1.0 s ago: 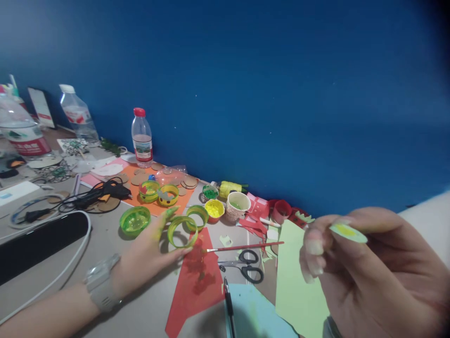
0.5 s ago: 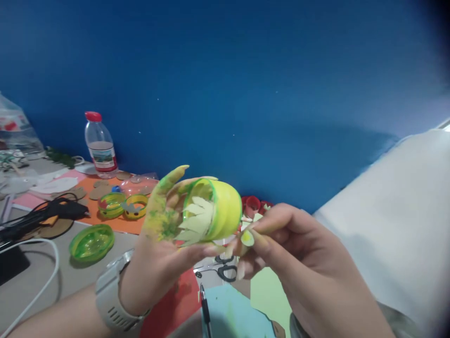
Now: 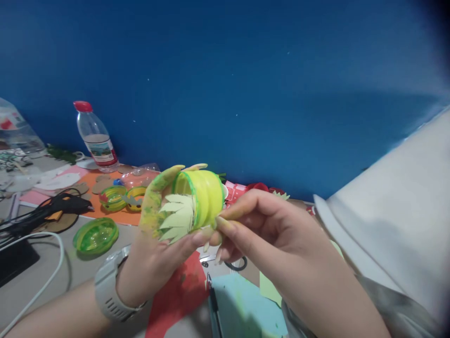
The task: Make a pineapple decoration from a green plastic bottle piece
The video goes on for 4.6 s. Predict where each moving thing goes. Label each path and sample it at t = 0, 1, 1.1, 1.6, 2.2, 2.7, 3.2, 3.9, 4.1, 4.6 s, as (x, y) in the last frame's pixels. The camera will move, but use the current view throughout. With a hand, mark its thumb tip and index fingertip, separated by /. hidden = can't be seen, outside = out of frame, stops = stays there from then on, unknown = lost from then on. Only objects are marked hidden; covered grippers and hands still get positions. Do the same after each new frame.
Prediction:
yellow-green plastic bottle ring with paper leaves: (199, 200) (195, 201) (195, 201) (197, 200) (199, 199) (204, 205) (202, 202) (202, 203) (203, 205) (208, 205)
small oval paper cutout: (214, 224) (207, 220) (207, 220) (206, 220) (202, 210) (203, 211) (205, 212) (205, 211) (206, 214) (211, 212)
left hand: (208, 230)/(218, 219) (210, 223)/(217, 201) (208, 225)/(208, 191) unknown
right hand: (219, 218)/(225, 226) (220, 226)/(214, 228) (220, 227)/(214, 230) (220, 228)/(213, 228) (225, 217)/(225, 207) (209, 209)/(210, 184) (210, 219)/(209, 183) (212, 219)/(209, 185) (213, 214)/(214, 181) (213, 203)/(213, 180)

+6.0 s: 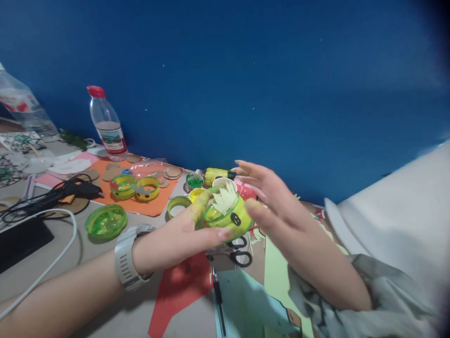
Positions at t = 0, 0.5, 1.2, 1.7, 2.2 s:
yellow-green plastic bottle ring with paper leaves: (229, 212) (229, 227) (223, 207) (220, 206) (195, 223)
small oval paper cutout: (236, 219) (224, 230) hidden hidden (186, 221)
left hand: (236, 230)/(249, 201) (223, 226)/(247, 200) (217, 198)/(232, 179) (227, 196)/(233, 175) (79, 84)/(126, 97)
right hand: (239, 203)/(241, 161) (246, 223)/(233, 169) (246, 208)/(234, 167) (234, 213)/(232, 167) (203, 234)/(199, 182)

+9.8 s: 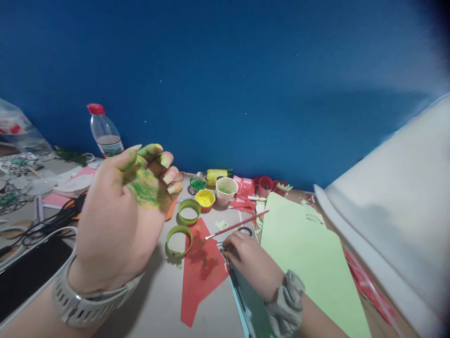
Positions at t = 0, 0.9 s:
left hand: (144, 150)/(152, 154) (155, 157)/(159, 158)

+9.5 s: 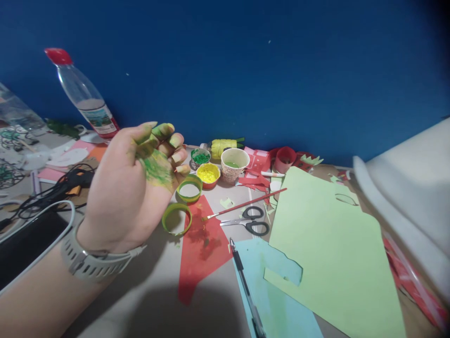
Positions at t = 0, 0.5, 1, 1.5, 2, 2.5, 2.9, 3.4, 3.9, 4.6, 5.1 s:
small oval paper cutout: hidden hidden hidden (257, 228) (205, 244) (210, 260) (209, 256) stops
red paintbrush: (247, 203) (247, 203) (247, 203) (247, 203) (247, 203) (247, 203) (247, 203) (247, 203) (237, 205) (254, 184) (265, 162)
left hand: (159, 131)/(161, 130) (158, 128)/(158, 125) (236, 250)/(237, 280) (203, 238)/(217, 241) (207, 241)/(212, 261) (208, 259)/(213, 273) (207, 256)/(211, 272) (209, 255)/(210, 278) (212, 253)/(210, 275) stops

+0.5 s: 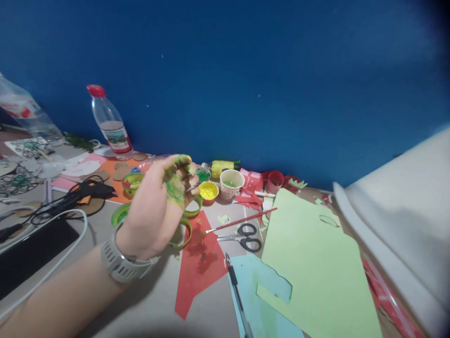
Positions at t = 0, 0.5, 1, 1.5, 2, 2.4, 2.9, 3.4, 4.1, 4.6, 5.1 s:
small oval paper cutout: hidden (363, 198) (249, 239) (205, 256) (209, 271) (208, 268) (209, 267) (210, 267) stops
red paintbrush: (242, 221) (242, 221) (242, 221) (242, 221) (242, 221) (242, 221) (242, 221) (236, 222) (251, 204) (260, 187) (282, 217)
left hand: (180, 160)/(185, 161) (233, 256)/(234, 282) (204, 249)/(216, 253) (207, 253)/(210, 273) (207, 270)/(211, 285) (206, 267)/(209, 283) (209, 265)/(209, 288) stops

